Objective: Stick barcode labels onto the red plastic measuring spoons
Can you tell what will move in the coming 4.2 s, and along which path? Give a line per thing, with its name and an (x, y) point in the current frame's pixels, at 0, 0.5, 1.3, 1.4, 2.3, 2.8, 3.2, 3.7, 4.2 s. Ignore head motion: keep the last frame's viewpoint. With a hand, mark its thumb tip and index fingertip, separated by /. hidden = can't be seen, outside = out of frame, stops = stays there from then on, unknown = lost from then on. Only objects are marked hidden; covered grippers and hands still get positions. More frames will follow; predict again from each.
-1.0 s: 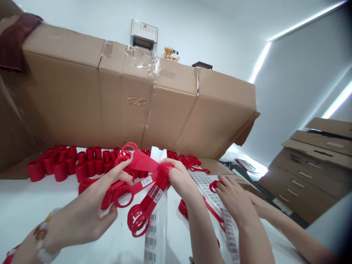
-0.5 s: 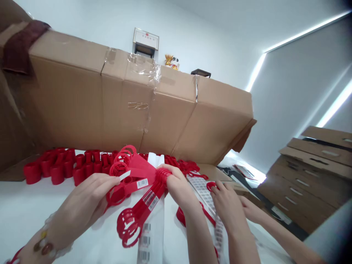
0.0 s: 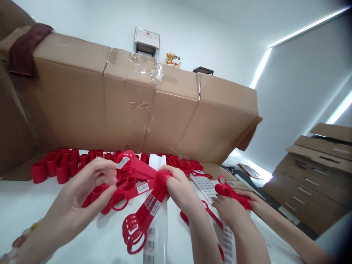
bunch of red measuring spoons: (151, 189) (141, 202) (139, 204) (139, 204) (136, 204) (139, 204) (147, 202) (150, 191) (154, 186)
strip of barcode labels: (156, 219) (150, 223) (148, 228) (148, 228) (145, 227) (148, 229) (158, 229) (159, 219) (160, 216)
barcode label: (123, 163) (126, 186) (124, 187) (124, 187) (122, 180) (125, 181) (133, 183) (144, 191) (149, 191)
left hand: (114, 181)/(116, 170) (122, 182)/(118, 193) (119, 184)/(119, 189) (119, 184)/(119, 188) (128, 187)/(114, 181) (115, 171)/(111, 156) (115, 182)/(114, 170) (126, 202)/(120, 207) (129, 214)/(137, 204)
right hand: (162, 180)/(158, 183) (157, 191)/(154, 193) (155, 197)/(150, 198) (155, 195)/(150, 197) (148, 192)/(146, 196) (151, 191)/(148, 196) (160, 190)/(154, 195) (164, 179)/(159, 181) (167, 176)/(163, 178)

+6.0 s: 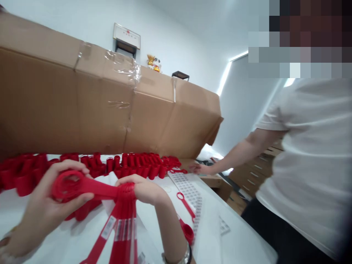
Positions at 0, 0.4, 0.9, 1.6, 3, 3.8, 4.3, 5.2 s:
bunch of red measuring spoons: (121, 205) (125, 196) (125, 193) (119, 193) (109, 207) (127, 190) (132, 170) (123, 172)
strip of barcode labels: (140, 235) (143, 224) (143, 220) (135, 217) (124, 223) (131, 216) (122, 210) (119, 205)
barcode label: (108, 227) (121, 202) (121, 202) (111, 195) (95, 224) (117, 184) (128, 160) (120, 163)
left hand: (90, 182)/(79, 167) (88, 181)/(88, 151) (88, 172)/(90, 152) (83, 161)/(84, 157) (56, 162)/(66, 164) (79, 170)/(81, 170) (118, 204)/(127, 198) (117, 194)/(114, 194)
right hand: (121, 196)/(115, 195) (120, 180)/(117, 183) (118, 181)/(116, 185) (124, 181)/(122, 180) (113, 195)/(111, 198) (134, 173)/(135, 176) (144, 160)/(142, 160) (137, 165)/(135, 166)

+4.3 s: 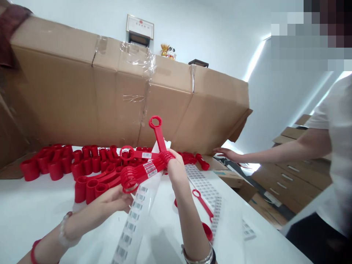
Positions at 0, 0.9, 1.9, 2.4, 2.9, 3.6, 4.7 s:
bunch of red measuring spoons: (150, 165) (141, 166) (131, 196) (128, 200) (127, 199) (129, 198) (125, 199)
strip of barcode labels: (142, 204) (137, 198) (143, 216) (141, 219) (141, 220) (142, 219) (135, 219)
barcode label: (146, 155) (137, 157) (120, 196) (115, 204) (115, 203) (117, 201) hidden
left hand: (139, 198)/(146, 192) (135, 187)/(132, 187) (115, 168)/(113, 172) (118, 169)/(114, 173) (114, 169)/(111, 171) (118, 169)/(114, 173) (120, 171)/(102, 155)
right hand: (162, 156)/(160, 156) (154, 161)/(153, 161) (143, 179)/(143, 185) (140, 182)/(140, 190) (141, 183)/(142, 189) (138, 180)/(143, 188) (140, 186)/(139, 188)

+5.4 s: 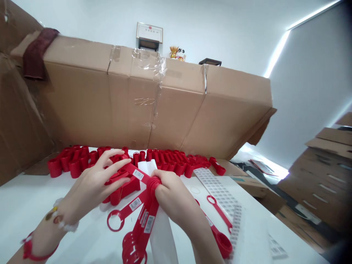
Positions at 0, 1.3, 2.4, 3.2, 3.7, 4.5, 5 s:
bunch of red measuring spoons: (146, 198) (150, 189) (157, 170) (154, 172) (154, 169) (136, 174) (136, 178)
strip of barcode labels: (159, 221) (164, 216) (170, 200) (165, 203) (153, 209) (146, 208) (141, 205)
barcode label: (135, 204) (146, 193) hidden hidden hidden hidden hidden
barcode label: (138, 175) (144, 181) hidden hidden hidden hidden hidden
left hand: (127, 175)/(129, 163) (132, 187)/(125, 186) unknown
right hand: (156, 187)/(155, 191) (161, 177)/(156, 178) (161, 217)/(167, 222) (162, 215)/(155, 227) (172, 167)/(168, 171) (150, 170)/(149, 170) (148, 169)/(146, 170)

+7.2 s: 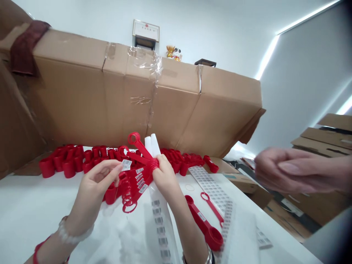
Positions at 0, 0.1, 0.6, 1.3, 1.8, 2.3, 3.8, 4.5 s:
bunch of red measuring spoons: (141, 172) (138, 175) (137, 176) (135, 179) (133, 180) (133, 180) (140, 180) (141, 178)
strip of barcode labels: (160, 205) (158, 206) (158, 206) (154, 206) (150, 205) (150, 205) (160, 201) (159, 202)
barcode label: (126, 165) (125, 164) (127, 165) (126, 164) (127, 165) (125, 164) (133, 166) hidden
barcode label: hidden hidden hidden (111, 189) (111, 191) (111, 189) (101, 164) hidden
left hand: (124, 165)/(120, 165) (123, 164)/(120, 164) (124, 165)/(122, 165) (124, 164)/(121, 167) (125, 165)/(124, 167) (123, 165)/(122, 168) (102, 150)/(94, 157) (114, 169)/(98, 155)
right hand: (154, 166)/(153, 167) (151, 166)/(150, 169) (150, 166)/(149, 170) (147, 167)/(145, 171) (143, 169)/(142, 173) (142, 169)/(141, 173) (150, 167)/(151, 173) (152, 164)/(153, 170)

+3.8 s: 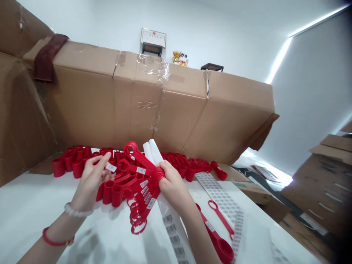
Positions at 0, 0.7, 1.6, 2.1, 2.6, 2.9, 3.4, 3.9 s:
bunch of red measuring spoons: (148, 185) (148, 182) (145, 190) (145, 191) (146, 190) (143, 195) (149, 186) (154, 177)
barcode label: (111, 167) hidden (138, 175) (137, 175) (139, 174) (132, 178) hidden hidden
left hand: (112, 153)/(104, 159) (122, 172)/(108, 158) (137, 173)/(134, 174) (136, 173)/(132, 175) (123, 163)/(109, 162) (137, 173)/(115, 154) (136, 192)/(135, 208) (146, 209)/(144, 219)
right hand: (157, 172)/(158, 178) (160, 169)/(161, 175) (156, 176)/(158, 181) (155, 177)/(157, 182) (156, 174)/(157, 179) (151, 176)/(153, 182) (158, 172)/(158, 174) (166, 169)/(164, 171)

